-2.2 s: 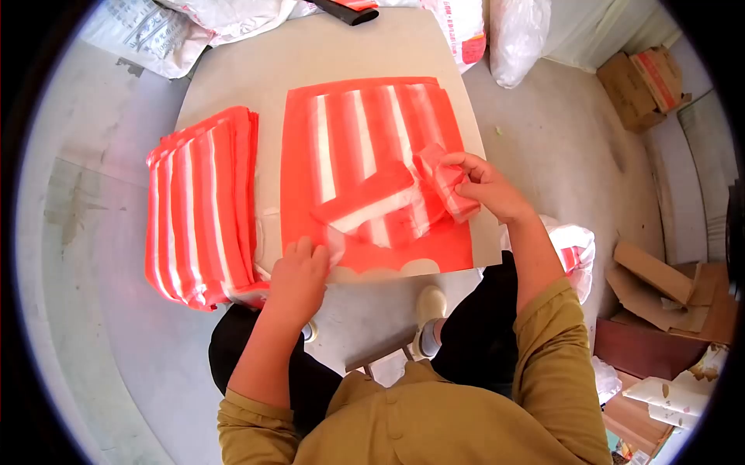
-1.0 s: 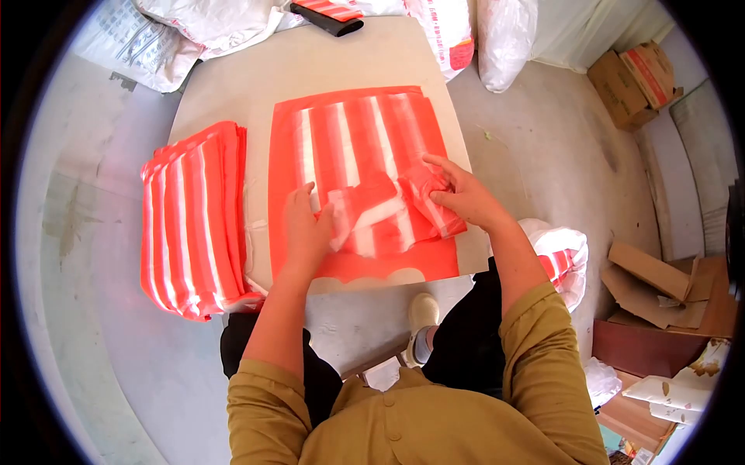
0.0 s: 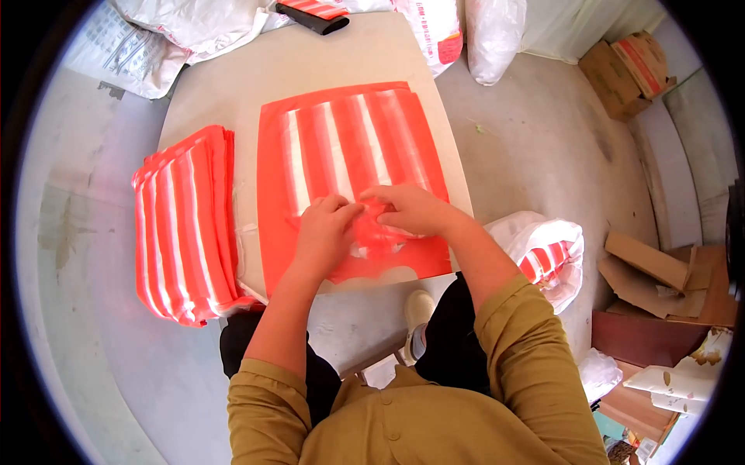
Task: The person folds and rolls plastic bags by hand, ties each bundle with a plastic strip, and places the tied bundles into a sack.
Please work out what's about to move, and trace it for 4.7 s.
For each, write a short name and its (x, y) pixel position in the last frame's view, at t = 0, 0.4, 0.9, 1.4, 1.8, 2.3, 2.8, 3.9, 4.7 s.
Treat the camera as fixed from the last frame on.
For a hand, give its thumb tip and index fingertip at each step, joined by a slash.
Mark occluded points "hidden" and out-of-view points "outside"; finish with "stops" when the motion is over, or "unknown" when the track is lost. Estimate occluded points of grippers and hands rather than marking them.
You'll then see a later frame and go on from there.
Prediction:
bundle of red-and-white striped plastic bags: (361, 165) (359, 162) (357, 165) (359, 162) (355, 165) (358, 186) (356, 186) (353, 182) (358, 208)
left hand: (348, 220)/(359, 204) (357, 227)/(356, 202) (353, 227)/(359, 211) (350, 253)/(359, 220) (342, 236)/(354, 218) (333, 262)/(335, 242) (307, 232)/(299, 232) (317, 251)/(324, 225) (296, 248)/(295, 232)
right hand: (382, 218)/(361, 195) (367, 217)/(357, 188) (388, 233)/(380, 230) (393, 234)/(380, 230) (392, 235)/(376, 219) (404, 237)/(397, 237) (415, 205)/(407, 174) (415, 230)/(390, 211) (428, 221)/(426, 217)

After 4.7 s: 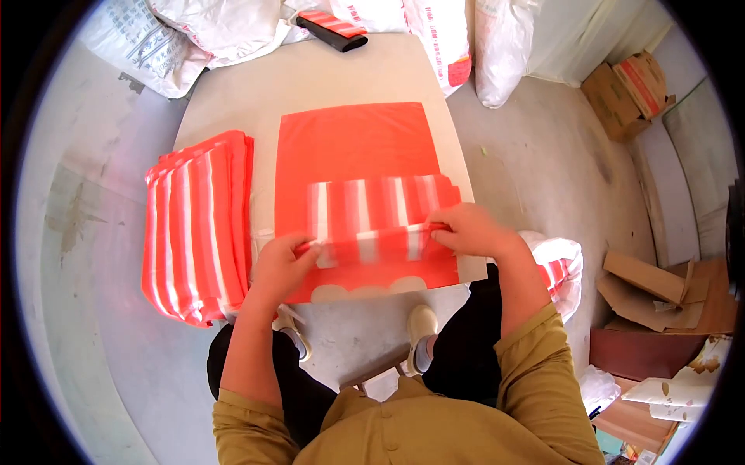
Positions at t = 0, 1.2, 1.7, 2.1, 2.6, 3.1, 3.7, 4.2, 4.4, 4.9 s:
left hand: (313, 253)/(313, 238) (307, 258)/(294, 235) (294, 249)/(297, 240) (308, 263)/(308, 256) (306, 261)/(303, 245) (309, 258)/(310, 248) (304, 248)/(311, 247) (314, 256)/(310, 261) (313, 254)/(312, 256) (308, 250)/(312, 252)
right hand: (440, 234)/(438, 230) (469, 235)/(462, 210) (467, 232)/(460, 203) (467, 234)/(460, 206) (468, 233)/(459, 205) (466, 233)/(458, 204) (468, 234)/(460, 206) (466, 232)/(459, 205) (468, 223)/(460, 206) (469, 226)/(461, 201)

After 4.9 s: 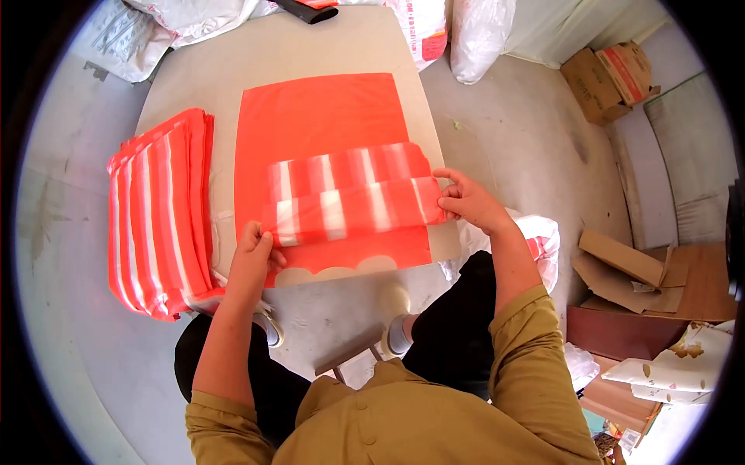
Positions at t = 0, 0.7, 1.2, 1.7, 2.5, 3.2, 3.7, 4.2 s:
bundle of red-and-white striped plastic bags: (352, 196) (351, 207) (351, 209) (353, 207) (343, 199) (340, 199) (334, 199) (329, 200)
left hand: (269, 231)/(273, 233) (271, 231)/(268, 231) (305, 256)/(312, 216) (289, 250)/(302, 221) (269, 220)/(257, 194) (296, 229)/(302, 191) (300, 214)/(306, 189) (277, 227)/(285, 201)
right hand: (441, 202)/(433, 175) (426, 215)/(424, 181) (395, 248)/(374, 212) (404, 236)/(377, 214) (412, 175)/(413, 157) (371, 213)/(350, 184) (358, 205)/(336, 186) (387, 195)/(365, 179)

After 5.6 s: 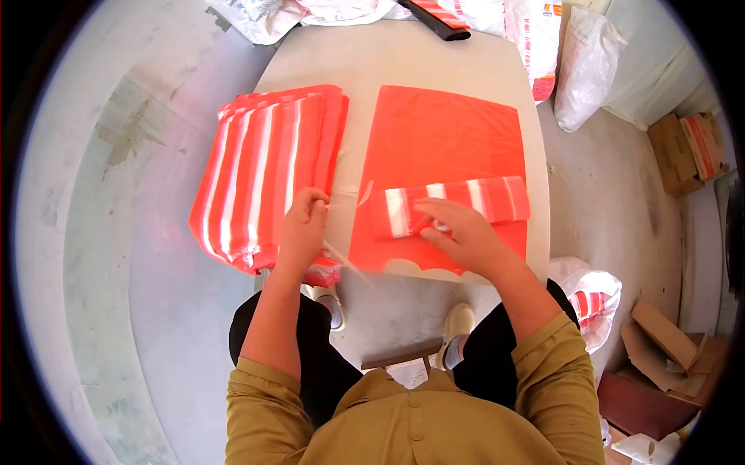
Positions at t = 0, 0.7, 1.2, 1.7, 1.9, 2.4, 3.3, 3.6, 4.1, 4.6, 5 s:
bundle of red-and-white striped plastic bags: (449, 206) (442, 206) (463, 204) (458, 202) (496, 213) (433, 216) (430, 214) (427, 216) stops
thin white plastic tie strip: (326, 209) (433, 224) (533, 162) (587, 173) (578, 165) (460, 222) (412, 196) (406, 197) (408, 201) (422, 217) (421, 209)
left hand: (321, 203)/(323, 203) (397, 226)/(395, 225) (443, 231)/(450, 202) (435, 213)/(444, 193) (450, 222)/(461, 209) (429, 224)/(431, 208) (412, 213)/(421, 205) (411, 215)/(419, 196) (412, 206)/(409, 209) (415, 211)/(411, 213) (402, 208)/(400, 209)
right hand: (428, 233)/(418, 207) (477, 199)/(479, 179) (534, 167)/(522, 176) (590, 173)/(579, 167) (555, 176)/(548, 169) (468, 223)/(468, 226) (416, 217)/(409, 204) (418, 211)/(411, 210) (431, 207)/(423, 193) (425, 222)/(428, 221) (437, 203)/(444, 211)

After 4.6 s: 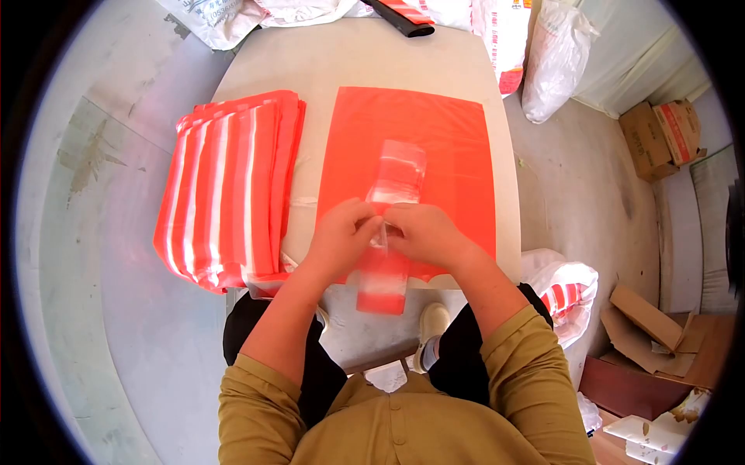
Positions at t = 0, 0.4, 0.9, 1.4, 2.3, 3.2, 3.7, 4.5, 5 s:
bundle of red-and-white striped plastic bags: (391, 227) (389, 227) (389, 228) (391, 228) (393, 228) (392, 230) (394, 228) (361, 227) (368, 232)
thin white plastic tie strip: (383, 226) (382, 217) (369, 222) (387, 228) (383, 217) (377, 221) (385, 225) (364, 233) (363, 241)
left hand: (376, 220)/(371, 223) (363, 217)/(360, 218) (358, 223)/(350, 224) (382, 233)/(387, 234) (380, 224)/(379, 224) (373, 217)/(371, 224) (359, 213)/(353, 195) (355, 214)/(358, 202) (295, 181)/(318, 162)
right hand: (387, 230)/(390, 229) (399, 210)/(406, 218) (387, 216)/(387, 229) (381, 228)/(379, 225) (387, 219)/(382, 209) (386, 226)/(384, 224) (424, 214)/(423, 189) (371, 230)/(367, 211) (384, 249)/(377, 218)

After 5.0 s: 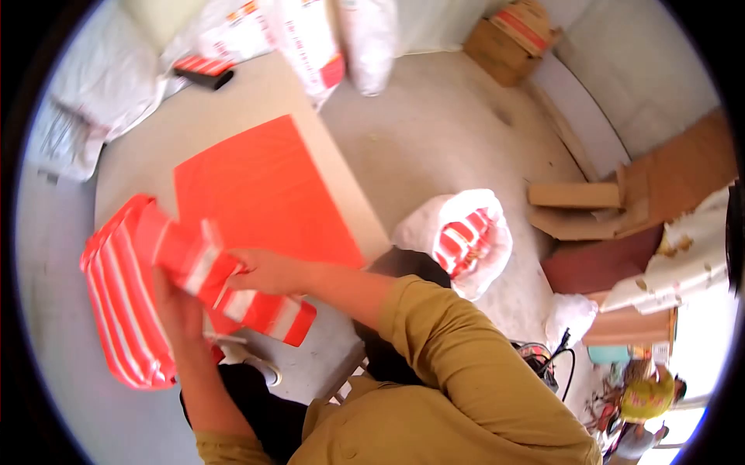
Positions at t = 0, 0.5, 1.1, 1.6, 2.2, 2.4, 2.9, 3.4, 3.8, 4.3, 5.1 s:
bundle of red-and-white striped plastic bags: (221, 277) (516, 186) (461, 240) (461, 241) (458, 246) (458, 247) (466, 233) (468, 230) hidden hidden hidden
thin white plastic tie strip: (222, 286) (512, 183) (462, 236) hidden hidden hidden hidden hidden hidden hidden hidden
left hand: (156, 267)/(168, 243) (236, 278)/(229, 265) (241, 283)/(237, 275) (241, 285)/(234, 277) (242, 287)/(233, 279) (243, 289)/(233, 281) (247, 287)/(238, 276) (261, 282)/(244, 271) (174, 331)/(169, 317) (141, 372)/(140, 367) (133, 362)/(134, 359)
right hand: (231, 284)/(221, 262) (529, 188)/(522, 168) (450, 251)/(462, 246) (464, 221)/(478, 214) (461, 220)/(474, 210) (456, 223)/(466, 219) (428, 256)/(444, 234) (453, 233)/(463, 221) (370, 202)/(361, 172) (273, 308)/(255, 281) (273, 305)/(255, 280)

